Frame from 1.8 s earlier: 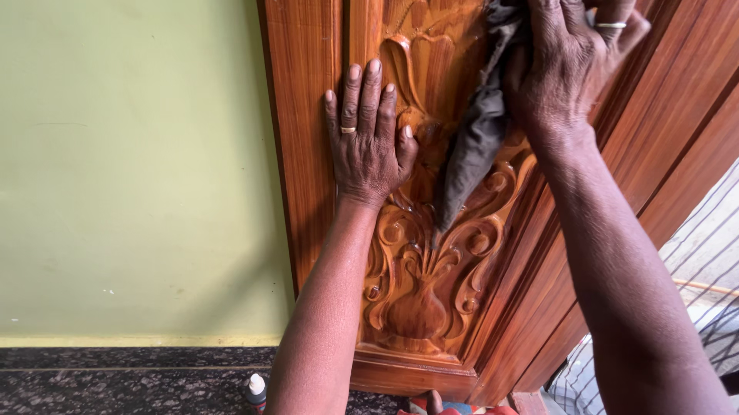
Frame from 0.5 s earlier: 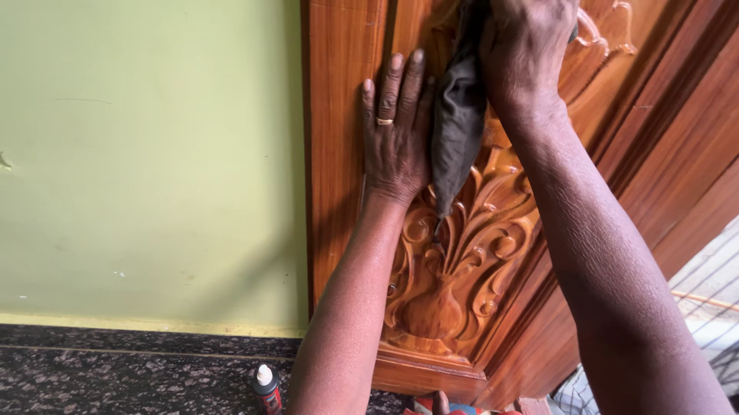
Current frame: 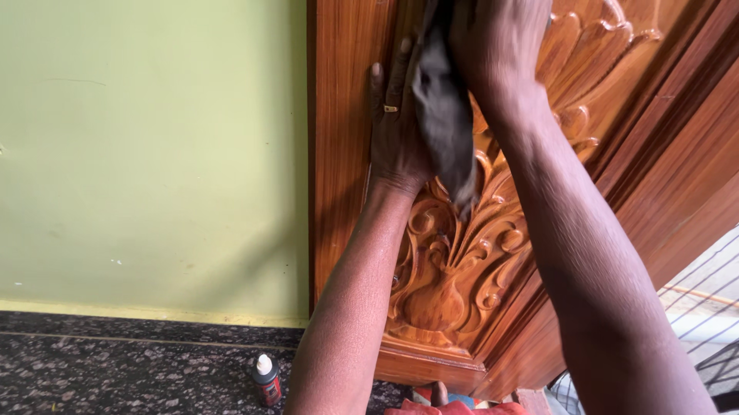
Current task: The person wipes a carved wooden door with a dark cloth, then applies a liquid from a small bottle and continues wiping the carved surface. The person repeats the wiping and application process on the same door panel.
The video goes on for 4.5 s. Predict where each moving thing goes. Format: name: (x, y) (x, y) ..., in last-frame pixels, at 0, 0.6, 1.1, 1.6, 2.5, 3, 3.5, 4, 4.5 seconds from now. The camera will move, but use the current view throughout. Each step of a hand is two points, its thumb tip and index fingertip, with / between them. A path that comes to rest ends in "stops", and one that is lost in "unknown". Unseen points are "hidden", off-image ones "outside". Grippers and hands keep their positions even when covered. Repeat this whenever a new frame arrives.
dark grey cloth: (445, 115) (422, 117) (412, 147) (425, 107) (457, 86) (449, 113) (450, 61) (451, 46) (462, 87)
left hand: (463, 107)/(440, 52) (443, 108)/(438, 73) (405, 69)/(397, 39) (406, 59)/(395, 70) (440, 62)/(460, 15) (435, 86)/(454, 83) (462, 90)/(455, 79) (438, 64)/(445, 23) (453, 87)/(461, 68)
right hand: (474, 9)/(479, 1) (461, 33)/(453, 0) (446, 75)/(454, 43) (450, 111)/(460, 84) (555, 101)/(542, 94) (666, 66)/(650, 40) (646, 82)/(634, 56) (633, 81)/(626, 54) (626, 82)/(621, 55)

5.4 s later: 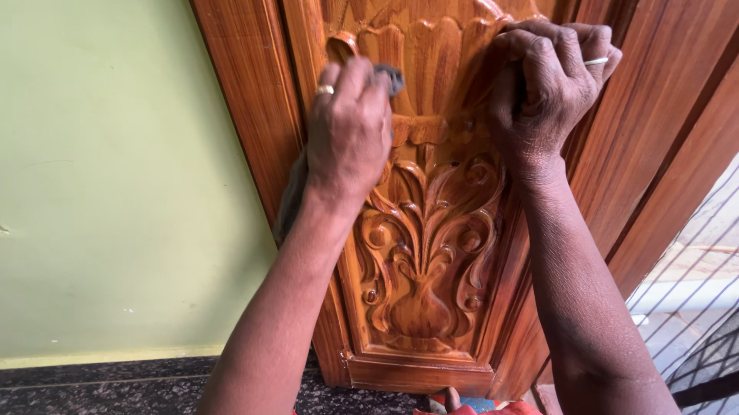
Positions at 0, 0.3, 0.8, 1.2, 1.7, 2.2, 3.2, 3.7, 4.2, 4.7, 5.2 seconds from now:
dark grey cloth: (387, 83) (375, 37) (393, 41) (410, 102) (417, 80) (318, 148) (345, 136) (352, 123) (352, 156) (368, 159) (374, 179)
left hand: (385, 79)/(381, 71) (372, 45)/(370, 39) (388, 50)/(382, 41) (399, 98)/(398, 89) (406, 79)/(404, 68) (411, 45)/(411, 31) (440, 45)/(433, 41) (439, 4)/outside (447, 63)/(443, 62) (460, 74)/(463, 79) (473, 107)/(475, 113)
right hand: (527, 64)/(504, 47) (528, 65)/(508, 47) (526, 65)/(508, 43) (524, 65)/(506, 46) (523, 65)/(508, 48) (521, 66)/(507, 51) (525, 62)/(510, 53) (534, 68)/(512, 55) (552, 77)/(534, 50) (559, 78)/(547, 44) (570, 75)/(594, 20)

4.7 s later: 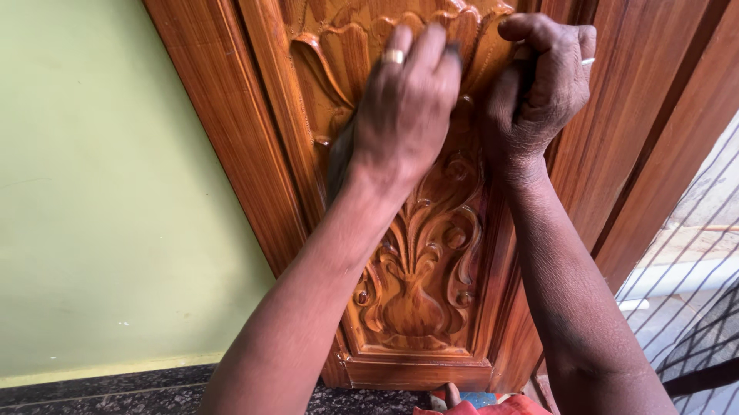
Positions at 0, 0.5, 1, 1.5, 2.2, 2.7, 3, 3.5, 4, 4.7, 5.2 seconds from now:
dark grey cloth: (341, 156) (348, 176) (368, 146) (393, 129) (352, 162) (465, 150) (513, 106) (473, 82) (447, 105) (509, 99) (494, 117)
left hand: (429, 62)/(433, 67) (445, 96)/(448, 102) (470, 61)/(473, 53) (502, 40)/(504, 35) (455, 76)/(461, 50) (442, 93)/(450, 59) (449, 117)/(451, 71) (393, 129)/(366, 84) (372, 135)/(337, 92) (376, 144)/(334, 96) (375, 145)/(336, 97)
right hand: (530, 61)/(513, 25) (542, 57)/outside (557, 43)/outside (567, 41)/outside (505, 72)/(519, 23) (471, 137)/(482, 77) (507, 109)/(544, 42) (473, 111)/(470, 77) (443, 122)/(452, 103) (505, 93)/(505, 80) (482, 137)/(495, 122)

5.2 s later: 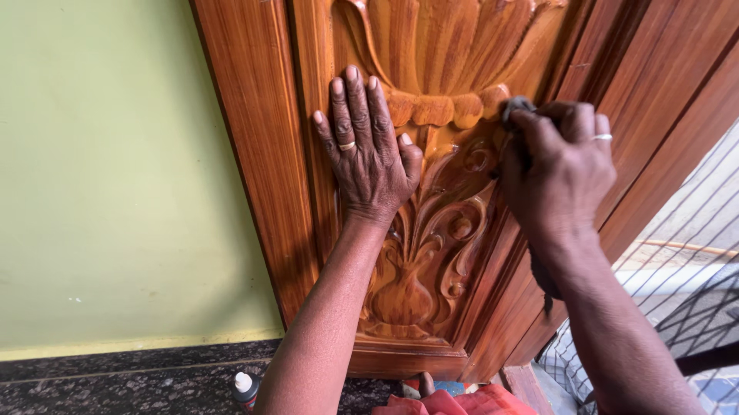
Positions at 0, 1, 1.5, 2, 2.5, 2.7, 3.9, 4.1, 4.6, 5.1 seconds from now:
dark grey cloth: (520, 115) (447, 131) (423, 176) (411, 201) (410, 192) (405, 195) (412, 189) (412, 187) (414, 195) (417, 222)
dark spray bottle with white nozzle: (246, 394) (246, 394) hidden hidden hidden hidden (468, 310) (471, 299) (484, 278) (467, 233)
left hand: (396, 132)/(366, 79) (423, 147)/(384, 91) (436, 183)/(418, 129) (409, 187)/(399, 150) (406, 183)/(392, 154) (404, 189)/(388, 141) (408, 177)/(393, 131) (409, 179)/(394, 131) (411, 182)/(392, 146) (446, 271)/(438, 221)
right hand: (506, 134)/(519, 120) (442, 149)/(447, 139) (424, 223)/(440, 183) (295, 397)/(285, 372) (288, 412)/(275, 381) (290, 408)/(277, 374) (472, 317)/(488, 247) (456, 306)/(495, 241) (454, 270)/(510, 220) (449, 212)/(508, 166)

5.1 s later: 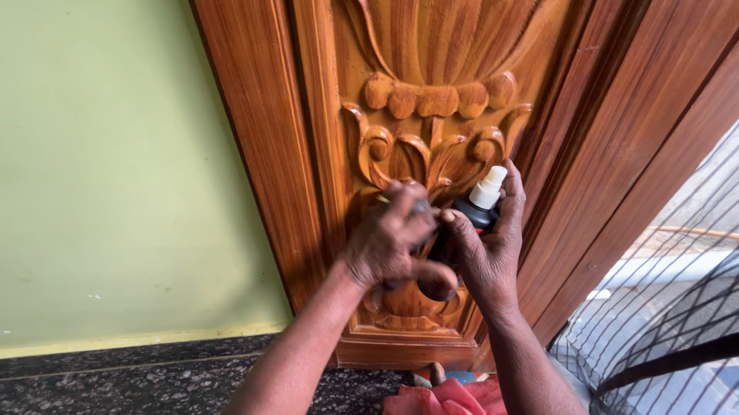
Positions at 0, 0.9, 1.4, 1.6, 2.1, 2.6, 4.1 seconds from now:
dark grey cloth: (416, 219) (392, 313) (386, 317) (366, 286) (362, 198) hidden hidden
dark spray bottle with white nozzle: (462, 236) (466, 244) (473, 259) (488, 257) (477, 260) (467, 261) (465, 307)
left hand: (445, 270)/(437, 218) (464, 287)/(460, 235) (467, 291)/(451, 245) (394, 195)/(381, 185) (369, 177)/(367, 164) (366, 180)/(365, 170) (363, 184)/(363, 176)
right hand: (449, 209)/(513, 160) (465, 222)/(503, 153) (478, 233)/(519, 172) (492, 226)/(537, 180) (478, 225)/(521, 190) (468, 225)/(503, 188) (467, 272)/(496, 244)

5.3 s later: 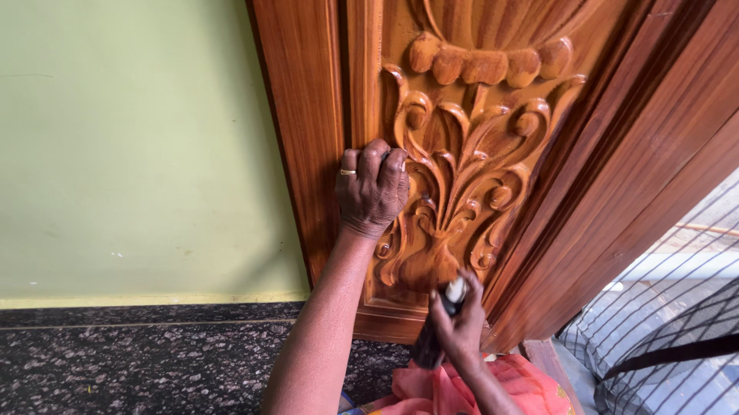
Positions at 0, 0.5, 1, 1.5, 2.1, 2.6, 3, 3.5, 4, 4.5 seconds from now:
dark grey cloth: hidden (399, 168) (382, 170) (382, 208) (389, 196) stops
dark spray bottle with white nozzle: (439, 326) (452, 221) (418, 155) (409, 124) (434, 33) (472, 2) outside outside (738, 21) (711, 94)
left hand: (399, 158)/(399, 148) (407, 163)/(391, 148) (376, 154)/(358, 126) (378, 160)/(354, 118) (371, 163)/(352, 116) (370, 162)/(351, 114) (369, 162)/(348, 116) (368, 160)/(347, 116) (372, 159)/(351, 115) (373, 160)/(355, 117)
right hand: (436, 295)/(461, 272) (446, 182)/(484, 141) (398, 111)/(428, 51) (386, 73)/(409, 2) outside outside outside outside outside outside

